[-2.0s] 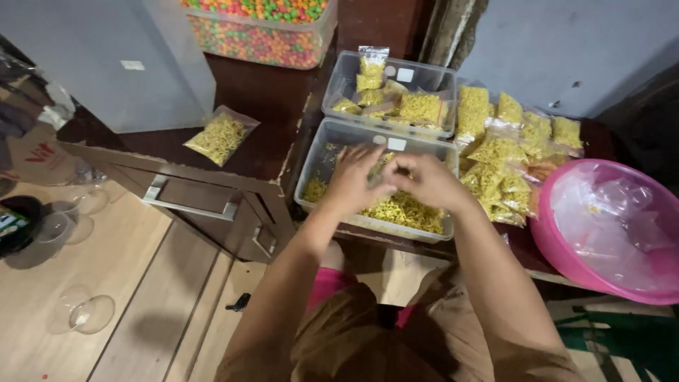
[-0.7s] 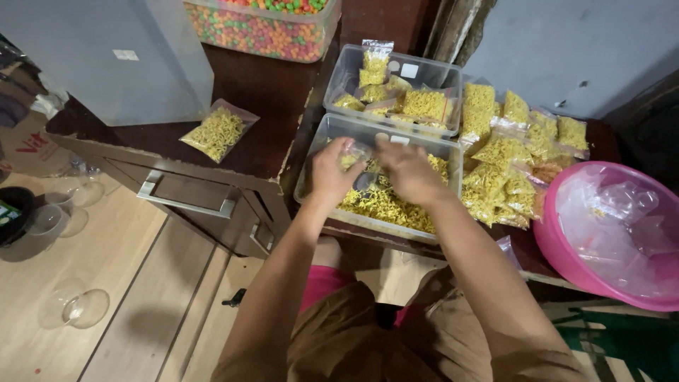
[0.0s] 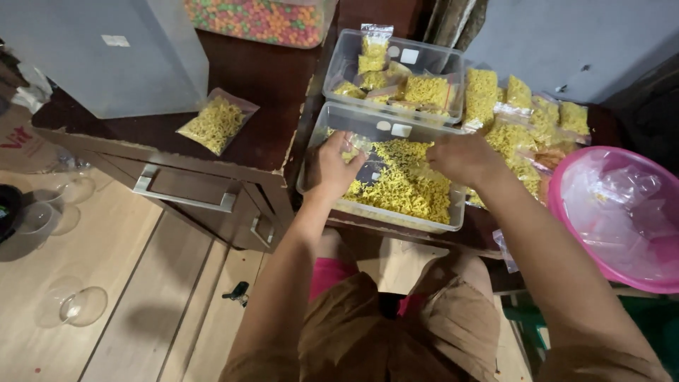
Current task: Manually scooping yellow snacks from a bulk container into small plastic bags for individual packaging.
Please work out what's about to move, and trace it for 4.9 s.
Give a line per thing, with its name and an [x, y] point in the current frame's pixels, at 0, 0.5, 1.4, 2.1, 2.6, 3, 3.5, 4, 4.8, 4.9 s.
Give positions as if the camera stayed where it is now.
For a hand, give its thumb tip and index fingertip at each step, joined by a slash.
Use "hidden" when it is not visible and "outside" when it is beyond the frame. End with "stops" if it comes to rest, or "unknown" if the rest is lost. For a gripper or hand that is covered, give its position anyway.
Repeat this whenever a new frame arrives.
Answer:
small spoon: [429, 170] [408, 180] [419, 190] [395, 177] [372, 150] [369, 127] [380, 184] [388, 187] [365, 147] [374, 131]
left hand: [365, 157]/[354, 143] [363, 158]/[352, 144] [365, 158]/[353, 144] [362, 163]/[357, 139] [372, 172]/[364, 145] [364, 158]/[354, 139] [360, 159]/[349, 138] [361, 161]/[353, 139] [364, 161]/[354, 138] [357, 155]/[350, 133]
right hand: [428, 164]/[432, 168] [421, 182]/[425, 184] [430, 188]/[440, 192] [410, 173]/[405, 181] [378, 152]/[384, 157] [387, 125]/[384, 130] [388, 180]/[384, 184] [400, 184]/[390, 186] [380, 149]/[370, 151] [396, 138]/[388, 133]

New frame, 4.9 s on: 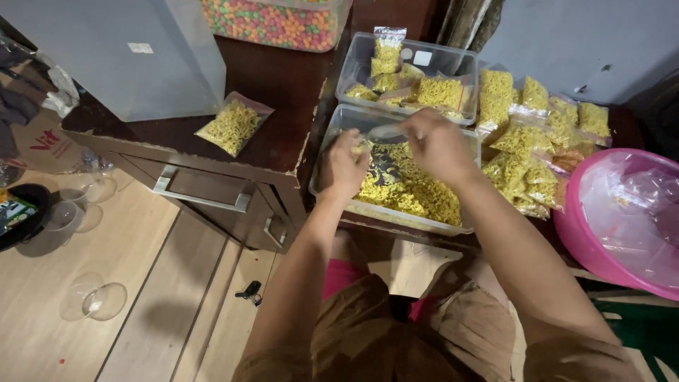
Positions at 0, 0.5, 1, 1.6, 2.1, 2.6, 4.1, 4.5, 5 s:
small spoon: [385, 132] [385, 183] [388, 192] [401, 176] [410, 177] [417, 177] hidden [386, 141] hidden
left hand: [369, 156]/[362, 134] [367, 153]/[357, 132] [372, 158]/[361, 136] [372, 162]/[366, 140] [381, 169]/[375, 150] [375, 164]/[371, 141] [383, 172]/[376, 151] [382, 168]/[376, 147] [378, 173]/[367, 144]
right hand: [407, 138]/[399, 134] [390, 180]/[384, 182] [392, 196]/[383, 196] [418, 178]/[407, 175] [389, 159]/[375, 163] [433, 170]/[427, 173] [386, 170]/[372, 169] [413, 143]/[404, 142] [375, 177]/[377, 176]

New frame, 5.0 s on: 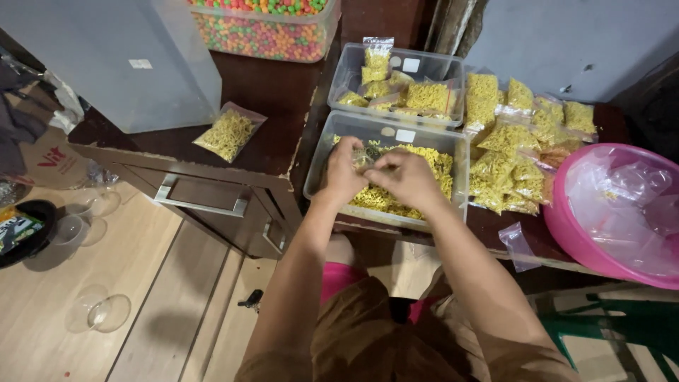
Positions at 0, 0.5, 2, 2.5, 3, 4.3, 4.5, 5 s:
small clear zip bag: [362, 161] [379, 168] [372, 173] [369, 177] [374, 180] [372, 159] [373, 161] [383, 153]
left hand: [373, 173]/[361, 146] [366, 156]/[367, 149] [371, 161]/[372, 157] [367, 163]/[372, 161] [374, 166]/[376, 162] [340, 136]/[354, 134] [380, 163]/[371, 155] [379, 182]/[363, 131]
right hand: [368, 175]/[370, 175] [391, 152]/[385, 155] [384, 156]/[384, 154] [382, 166]/[379, 149] [381, 165]/[380, 164] [390, 159]/[378, 149] [403, 155]/[388, 142] [382, 155]/[389, 148]

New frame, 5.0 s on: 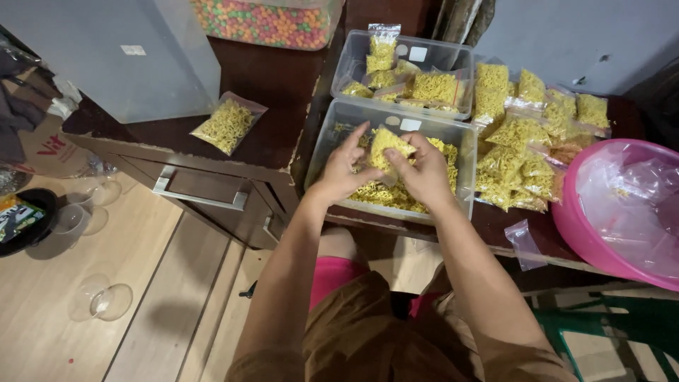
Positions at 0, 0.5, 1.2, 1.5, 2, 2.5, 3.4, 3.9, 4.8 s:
small clear zip bag: [387, 150] [387, 160] [380, 73] stops
small clear zip bag: hidden hidden hidden hidden [516, 152] [381, 166] [372, 164] stops
small spoon: hidden hidden [389, 168] [389, 168] [389, 168] hidden hidden [402, 169] [413, 197]
left hand: [383, 179]/[367, 126] [371, 169]/[364, 120] [368, 152]/[365, 131] [373, 158]/[374, 141] [384, 163]/[378, 145] [380, 173]/[378, 170] [384, 184]/[378, 151] [388, 175]/[378, 148] [381, 172]/[379, 148]
right hand: [386, 152]/[393, 145] [392, 167]/[399, 155] [560, 160]/[576, 139] [651, 252]/[623, 245] [544, 155]/[540, 148] [397, 159]/[393, 152] [415, 162]/[407, 154] [426, 172]/[417, 172] [416, 202]/[422, 207]

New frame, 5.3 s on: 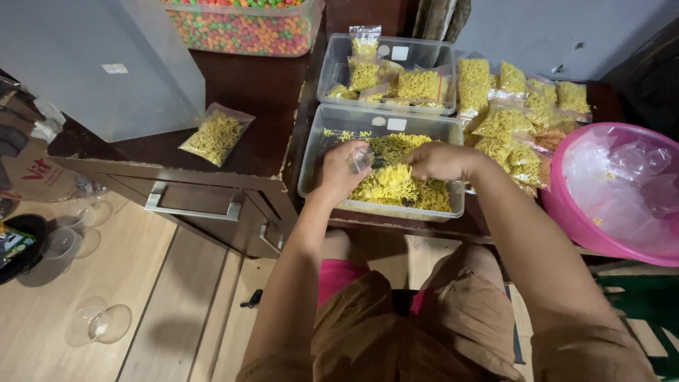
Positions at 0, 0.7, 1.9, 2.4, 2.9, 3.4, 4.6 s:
small clear zip bag: [360, 160] [355, 156] [354, 157] [352, 152] [348, 148] [352, 155] [341, 149]
small spoon: [401, 173] [364, 143] [385, 160] [361, 145] [375, 182] [387, 171] [410, 180]
left hand: [371, 173]/[368, 149] [369, 169]/[357, 148] [364, 172]/[361, 150] [361, 167]/[348, 137] [352, 160]/[356, 121] [356, 164]/[359, 148] [358, 158]/[344, 125]
right hand: [417, 173]/[411, 177] [377, 141]/[373, 144] [404, 168]/[406, 172] [369, 143]/[367, 148] [382, 185]/[375, 192] [406, 176]/[408, 180] [417, 175]/[411, 177]

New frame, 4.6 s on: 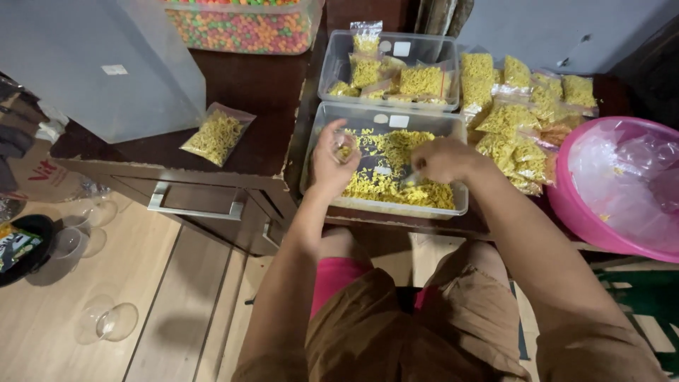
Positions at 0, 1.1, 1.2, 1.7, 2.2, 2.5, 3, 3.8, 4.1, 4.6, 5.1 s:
small clear zip bag: [344, 147] [355, 159] [356, 157] [362, 169] [382, 182] [394, 165] [394, 170] [390, 174] stops
small spoon: [414, 178] [363, 159] [361, 151] hidden hidden hidden hidden hidden hidden hidden hidden
left hand: [361, 156]/[347, 123] [374, 170]/[357, 119] [375, 169]/[359, 119] [364, 163]/[356, 113] [380, 175]/[386, 120] [381, 162]/[382, 156] [379, 155]/[381, 155] [381, 162]/[384, 160] [387, 168]/[389, 163] stops
right hand: [421, 173]/[415, 175] [372, 157]/[367, 159] [375, 151]/[368, 152] [414, 158]/[407, 149] [386, 165]/[385, 156] [407, 150]/[410, 148] [410, 149]/[411, 148] [400, 158]/[401, 154] [399, 161]/[399, 158] [397, 162]/[396, 159] [395, 163]/[393, 161]

